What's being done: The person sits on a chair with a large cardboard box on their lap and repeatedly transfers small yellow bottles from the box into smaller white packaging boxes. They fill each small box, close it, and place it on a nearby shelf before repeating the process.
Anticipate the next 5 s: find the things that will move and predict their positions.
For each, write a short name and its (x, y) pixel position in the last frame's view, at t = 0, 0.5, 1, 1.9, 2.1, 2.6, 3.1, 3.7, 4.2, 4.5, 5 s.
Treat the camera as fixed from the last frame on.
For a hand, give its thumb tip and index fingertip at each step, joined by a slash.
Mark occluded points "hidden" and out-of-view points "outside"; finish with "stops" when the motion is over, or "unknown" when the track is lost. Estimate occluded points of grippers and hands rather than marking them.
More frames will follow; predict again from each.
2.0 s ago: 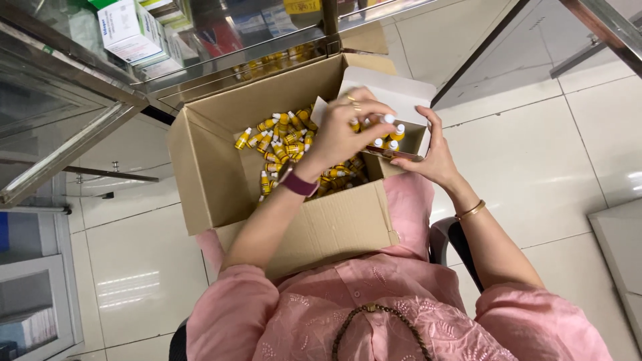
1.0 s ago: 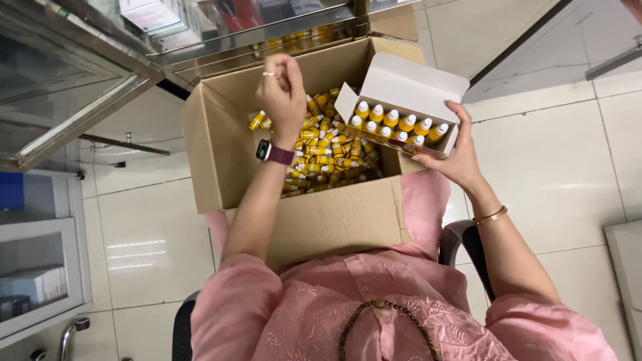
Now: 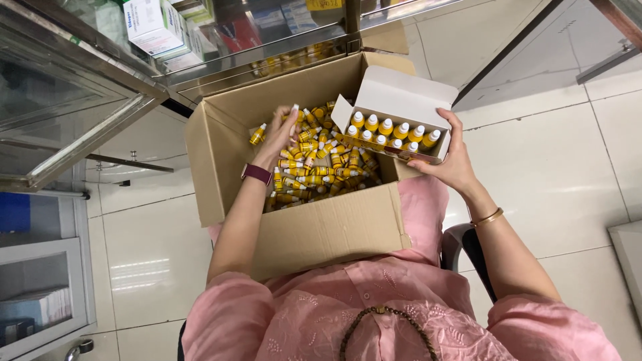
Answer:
small yellow and white carton: (398, 125) (397, 123) (395, 117) (403, 127) (404, 126) (398, 138) (401, 136) (401, 134) (400, 137) (324, 100) outside
small yellow bottle with white cap: (292, 114) (329, 98) (427, 144) (424, 151) (424, 152) hidden hidden hidden hidden hidden hidden
left hand: (296, 114)/(296, 116) (334, 98)/(335, 94) (433, 147)/(428, 137) (352, 122)/(357, 113) (354, 120)/(357, 113) (347, 122)/(352, 110) (343, 129)/(355, 102) (362, 136)/(358, 104) (364, 151)/(368, 111) (303, 130)/(285, 99) (233, 37)/(199, 28)
right hand: (410, 165)/(441, 110) (408, 164)/(440, 109) (409, 164)/(438, 110) (441, 158)/(469, 98) (469, 131)/(456, 103) (428, 140)/(422, 128) (421, 154)/(414, 128) (420, 158)/(411, 136) (424, 154)/(415, 141) (449, 127)/(446, 109) (429, 140)/(426, 125)

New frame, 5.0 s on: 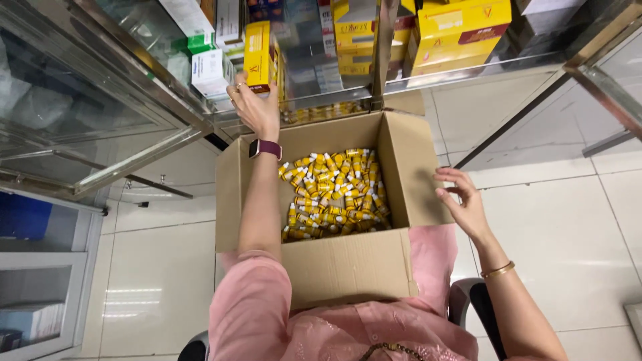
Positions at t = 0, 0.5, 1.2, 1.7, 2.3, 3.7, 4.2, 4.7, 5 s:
small yellow and white carton: (261, 57) (280, 87) stops
small yellow and white carton: (356, 25) (356, 25) (350, 2) (415, 185) (419, 171) (418, 168) (422, 165) stops
small yellow bottle with white cap: hidden hidden hidden hidden hidden hidden hidden (317, 160) (330, 156)
left hand: (271, 84)/(245, 74) (318, 58)/(317, 31) (318, 51)/(313, 37) (370, 188)/(372, 185) (383, 196)/(378, 183) (341, 171)/(346, 168) (340, 212)/(342, 208) (308, 145)/(320, 147) (325, 136)/(331, 144)
right hand: (438, 190)/(436, 177) (433, 192)/(429, 183) (427, 192)/(424, 182) (394, 228)/(389, 215) (415, 207)/(449, 163) (422, 212)/(445, 167) (420, 207)/(451, 162) stops

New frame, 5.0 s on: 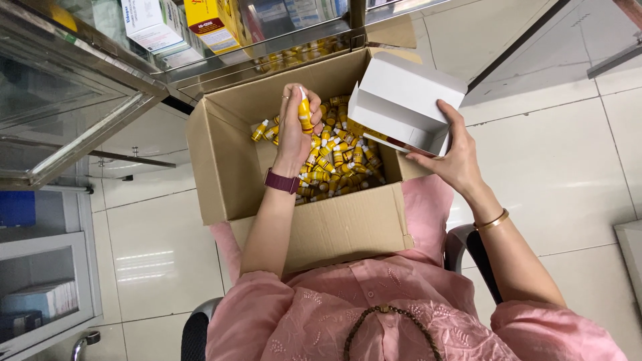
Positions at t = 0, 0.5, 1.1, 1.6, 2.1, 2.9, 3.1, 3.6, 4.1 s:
small yellow bottle with white cap: (305, 111) (367, 106) (358, 109) (358, 111) (358, 109) stops
small yellow bottle with white cap: hidden hidden hidden hidden (298, 108) (360, 116) (357, 118) (350, 123) (351, 120)
left hand: (295, 88)/(305, 97) (380, 108)/(373, 100) (317, 92)/(313, 93) (308, 149)/(310, 144) (305, 107)/(305, 110) (370, 118)/(361, 109) (362, 118)/(351, 110) (312, 123)/(308, 119) (309, 129)/(309, 127)

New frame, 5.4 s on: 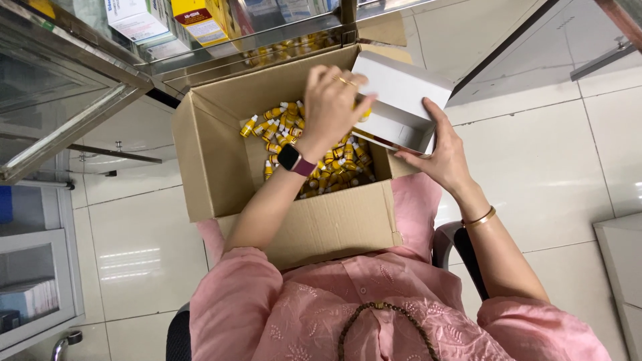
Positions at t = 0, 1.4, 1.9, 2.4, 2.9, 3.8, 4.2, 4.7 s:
small yellow bottle with white cap: hidden hidden (295, 85) (376, 111) (370, 117) (362, 126) stops
small yellow bottle with white cap: hidden hidden hidden hidden hidden hidden (248, 139) (269, 102)
left hand: (372, 94)/(362, 84) (324, 128)/(321, 123) (291, 66)/(299, 73) (379, 112)/(375, 104) (372, 116)/(361, 109) (260, 135)/(253, 126) (261, 134)/(260, 133) (267, 81)/(266, 90)

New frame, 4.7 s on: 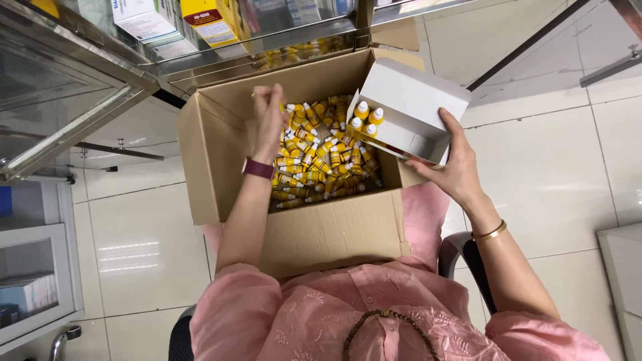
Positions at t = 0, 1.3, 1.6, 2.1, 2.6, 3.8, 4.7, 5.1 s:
small yellow bottle with white cap: (278, 106) (388, 121) (388, 122) (387, 121) (388, 119) stops
small yellow bottle with white cap: hidden hidden (250, 125) (270, 117) (317, 98) (382, 133) stops
small yellow bottle with white cap: hidden hidden hidden hidden hidden hidden (309, 117) (325, 97)
left hand: (276, 85)/(275, 94) (272, 95)/(262, 84) (268, 138)/(259, 125) (278, 117)/(270, 113) (322, 94)/(326, 93) (339, 125)/(337, 122) (312, 103)/(313, 107) (328, 93)/(332, 92)

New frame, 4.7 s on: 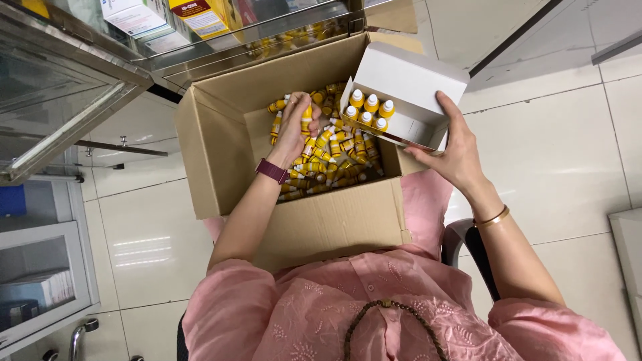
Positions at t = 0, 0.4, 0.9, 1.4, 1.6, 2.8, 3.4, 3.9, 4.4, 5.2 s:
small yellow bottle with white cap: (306, 112) (318, 92) (405, 116) (399, 117) stops
small yellow bottle with white cap: hidden hidden hidden hidden hidden (282, 85) (335, 88) (405, 126) (393, 134) (393, 132)
left hand: (308, 97)/(310, 101) (320, 88)/(325, 86) (411, 123)/(405, 111) (313, 67)/(312, 71) (305, 123)/(299, 115) (282, 83)/(285, 68) (333, 82)/(340, 87) (416, 132)/(409, 121) (364, 79)/(358, 88) (309, 163)/(305, 156)

